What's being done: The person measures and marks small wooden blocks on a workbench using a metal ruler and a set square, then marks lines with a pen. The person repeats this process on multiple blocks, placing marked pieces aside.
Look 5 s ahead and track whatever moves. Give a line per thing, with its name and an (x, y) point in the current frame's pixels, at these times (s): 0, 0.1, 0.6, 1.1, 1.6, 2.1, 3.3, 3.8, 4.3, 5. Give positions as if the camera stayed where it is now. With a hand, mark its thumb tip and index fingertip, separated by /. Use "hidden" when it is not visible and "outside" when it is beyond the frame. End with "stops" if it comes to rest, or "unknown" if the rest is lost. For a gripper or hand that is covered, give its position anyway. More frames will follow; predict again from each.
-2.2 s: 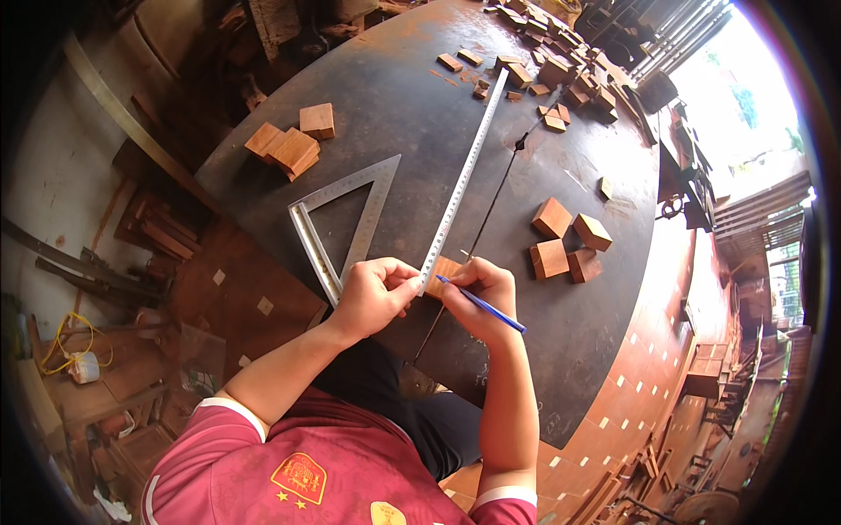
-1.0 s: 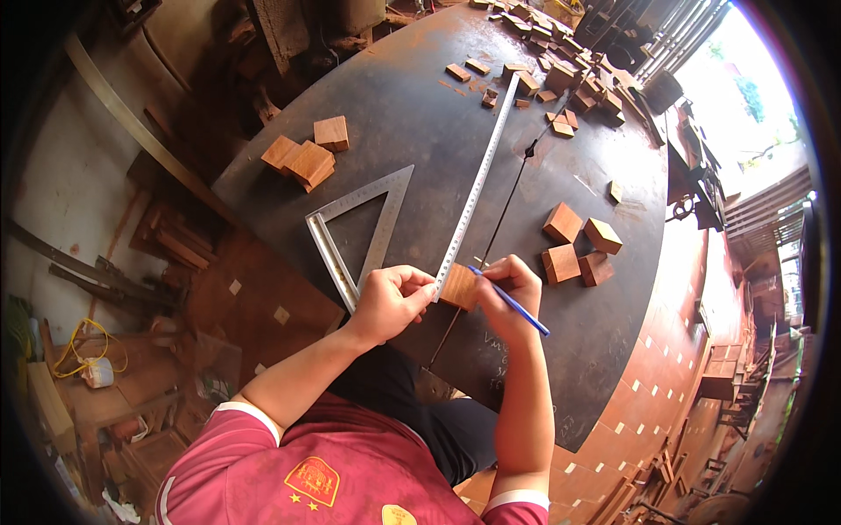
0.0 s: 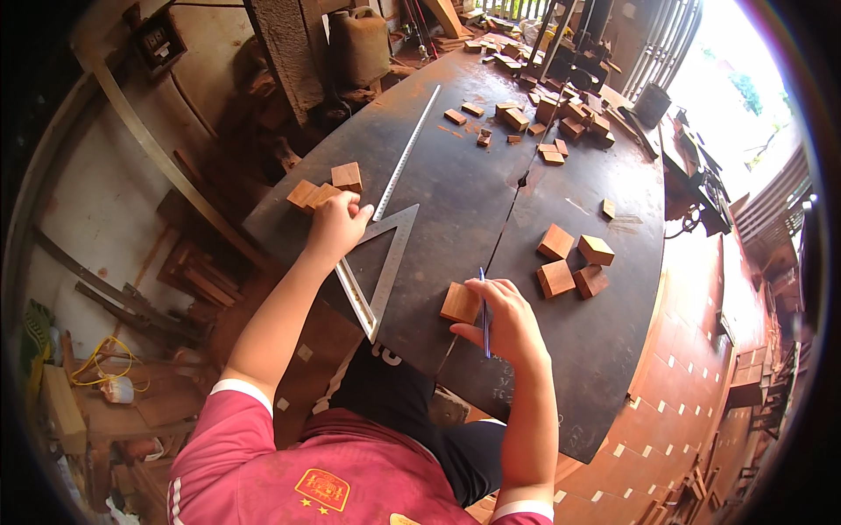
triangular metal set square: (374, 260) (374, 260) (375, 264) (378, 271) (416, 284) (412, 289) stops
left hand: (369, 209)/(356, 200) (352, 233)/(335, 220) (351, 259)/(331, 241) (351, 254)/(347, 247) (382, 268)/(385, 272) (378, 263)/(380, 274) (381, 267)/(385, 277) stops
right hand: (458, 323)/(472, 286) (455, 327)/(470, 286) (451, 331)/(463, 286) (449, 320)/(467, 282) (458, 312)/(472, 276) (474, 298)/(475, 290) (464, 296)/(469, 299) stops

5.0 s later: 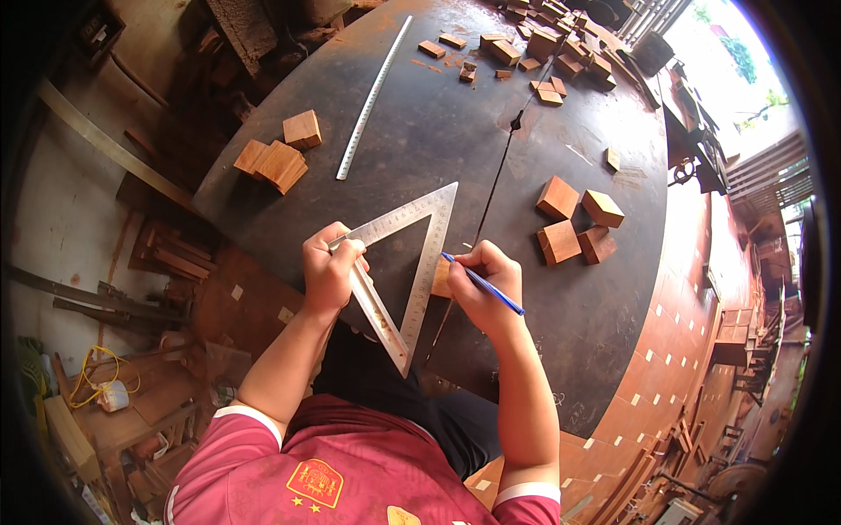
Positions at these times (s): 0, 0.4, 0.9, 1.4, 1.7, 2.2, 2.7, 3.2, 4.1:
triangular metal set square: (397, 268) (398, 267) (406, 271) (410, 269) (409, 269) (410, 271) (341, 245) (361, 236) (359, 241)
blue ballpoint pen: (484, 283) (478, 314) (521, 284) (502, 281) (500, 281) (498, 299) (529, 284) (482, 277) (507, 290)
small wooden block: (442, 277) (442, 277) (442, 277) (442, 277) (442, 277) (442, 277) (442, 277) (444, 276) (447, 321)
left hand: (354, 241)/(356, 256) (354, 241)/(356, 256) (365, 242)/(366, 256) (370, 242)/(369, 257) (369, 243)/(369, 258) (370, 243)/(370, 259) (294, 220)/(295, 233) (316, 208)/(296, 200) (450, 365)/(445, 289)
right hand: (455, 262)/(462, 270) (446, 310)/(457, 315) (489, 272)/(494, 276) (471, 266)/(474, 271) (469, 265)/(473, 270) (463, 297)/(472, 303) (484, 251)/(489, 252) (453, 299)/(464, 249) (463, 321)/(471, 268)

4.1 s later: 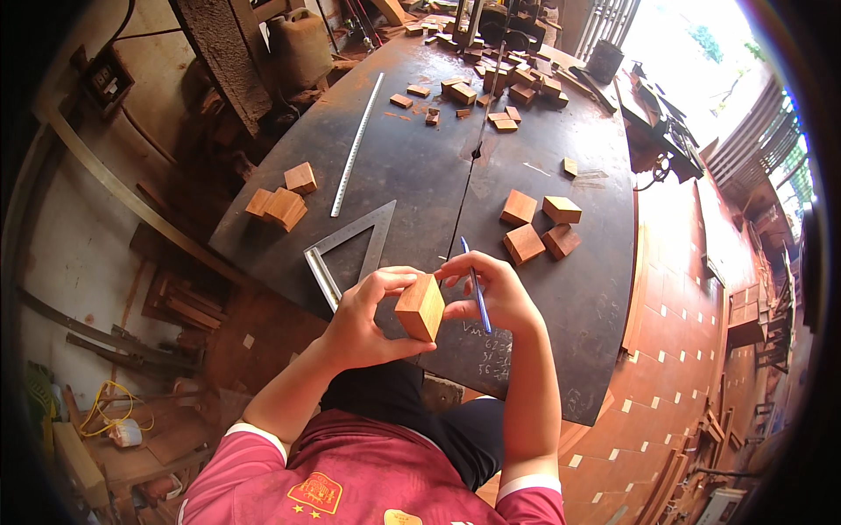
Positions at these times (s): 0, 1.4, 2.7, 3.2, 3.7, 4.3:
long metal ruler: (356, 144) (356, 144) (356, 144) (357, 139) (378, 143) (431, 209)
blue ballpoint pen: (476, 285) (509, 267) (463, 282) (451, 288) (446, 287) (441, 285)
small wooden block: (420, 307) (244, 207) (257, 203) stops
small wooden block: (523, 244) (523, 244) (427, 282) (420, 289) stops
left hand: (431, 350)/(414, 280) (263, 210)/(233, 198) (314, 253)/(298, 234) (339, 206)/(327, 195) (337, 212)/(338, 205) (359, 320)/(351, 309)
right hand: (441, 315)/(443, 272) (473, 260)/(482, 245) (435, 303)/(444, 263) (430, 311)/(436, 270) (428, 306)/(435, 268) (418, 301)/(430, 265)

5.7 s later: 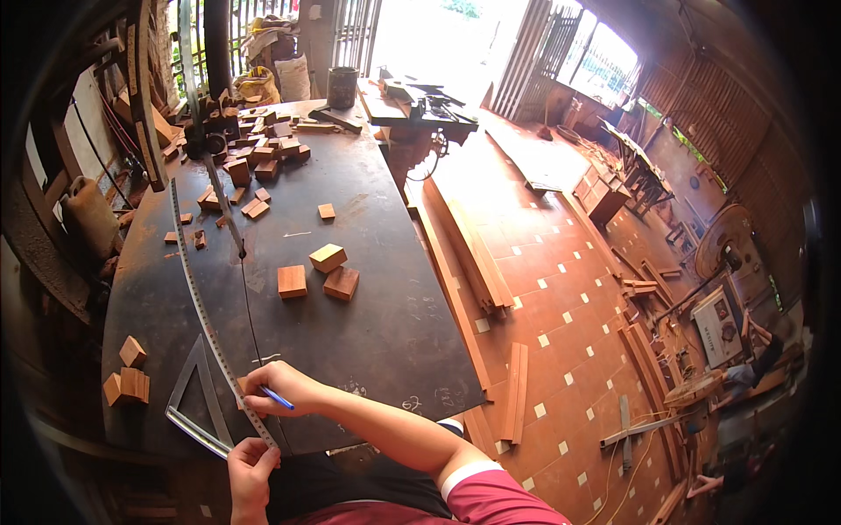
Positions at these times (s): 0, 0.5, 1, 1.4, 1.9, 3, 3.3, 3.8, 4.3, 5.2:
long metal ruler: (206, 323) (176, 317) (188, 326) (193, 331) (201, 336) (201, 332) stops
blue ballpoint pen: (273, 395) (268, 375) (269, 378) (275, 380) (276, 382) (277, 375) (284, 372) (286, 392) stops
left hand: (275, 449)/(270, 447) (231, 436)/(229, 437) (230, 423)/(232, 426) (242, 418)/(245, 419) (251, 420)/(252, 421) stops
right hand: (246, 401)/(254, 401) (256, 389)/(256, 365) (275, 403)/(252, 367) (275, 405)/(254, 377) (277, 404)/(256, 377) (259, 390)/(252, 367) (258, 371)/(250, 374) (257, 399)/(263, 396) stops

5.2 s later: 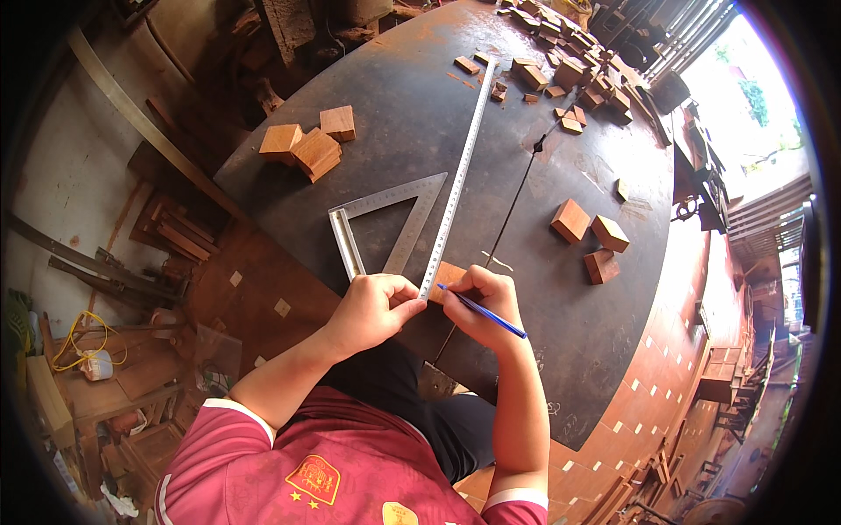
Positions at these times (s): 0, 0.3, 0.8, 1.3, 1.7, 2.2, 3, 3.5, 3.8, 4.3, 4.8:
long metal ruler: (460, 177) (466, 178) (458, 182) (462, 181) (463, 182) (466, 182) (463, 182) (404, 113) stops
triangular metal set square: (385, 231) (385, 231) (385, 231) (385, 231) (385, 231) (385, 231) (385, 231) (385, 231) (384, 239) (378, 247) (398, 270)
blue ballpoint pen: (482, 311) (480, 311) (479, 311) (478, 313) (488, 307) (483, 304) (518, 297) (478, 298) (476, 298) (470, 296) (478, 295)
left hand: (422, 303)/(417, 300) (422, 303)/(417, 298) (422, 303)/(418, 299) (422, 303)/(418, 299) (423, 303)/(418, 300) (422, 303)/(418, 299) (420, 295)/(416, 296) (358, 192)/(340, 185) (360, 224)/(340, 197) (359, 225)/(344, 223) (356, 231)/(356, 239)
right hand: (445, 291)/(458, 296) (444, 291)/(457, 297) (443, 291)/(455, 295) (444, 292)/(455, 296) (452, 285)/(462, 289) (450, 280)/(460, 284) (484, 265)/(490, 270) (447, 310)/(467, 261) (443, 317)/(467, 261) (443, 311)/(465, 259) (452, 306)/(470, 260)

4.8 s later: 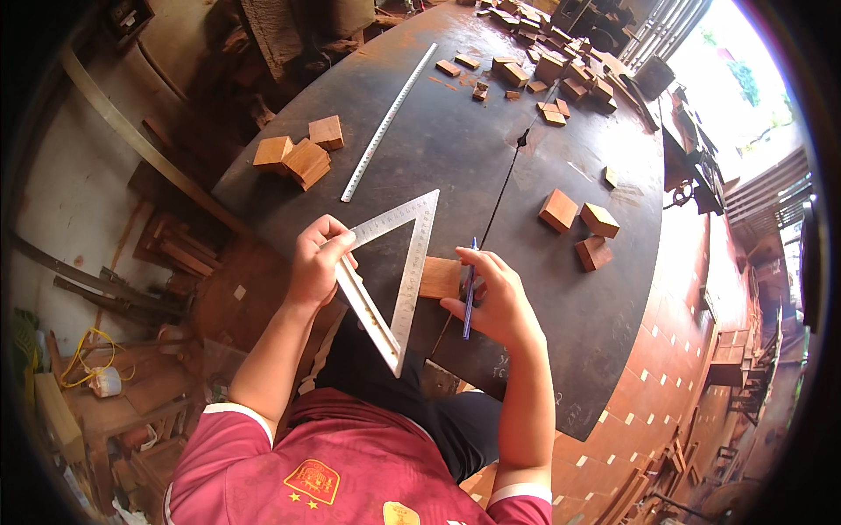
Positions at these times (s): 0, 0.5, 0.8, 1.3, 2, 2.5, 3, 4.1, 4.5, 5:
triangular metal set square: (389, 266) (400, 277) (402, 280) (401, 280) (402, 281) (403, 280) (404, 283) (416, 283) (375, 266) (374, 255)
blue ballpoint pen: (470, 289) (495, 291) (493, 279) (489, 274) (486, 277) (489, 281) (522, 278) (500, 286) (533, 268) (483, 281)
left hand: (349, 233)/(350, 241) (362, 246)/(360, 256) (363, 249)/(360, 259) (363, 249)/(359, 260) (363, 251)/(360, 261) (366, 250)/(361, 262) (365, 252)/(362, 262) (379, 254)/(375, 265) (335, 235)/(332, 245) (349, 222)/(342, 219)
right hand: (446, 300)/(460, 255) (464, 271)/(465, 261) (459, 272)/(458, 271) (456, 266)/(456, 264) (454, 265)/(457, 264) (459, 274)/(457, 275) (486, 269)/(484, 269) (469, 288)/(465, 290) (496, 254)/(494, 254) (457, 299)/(466, 254)

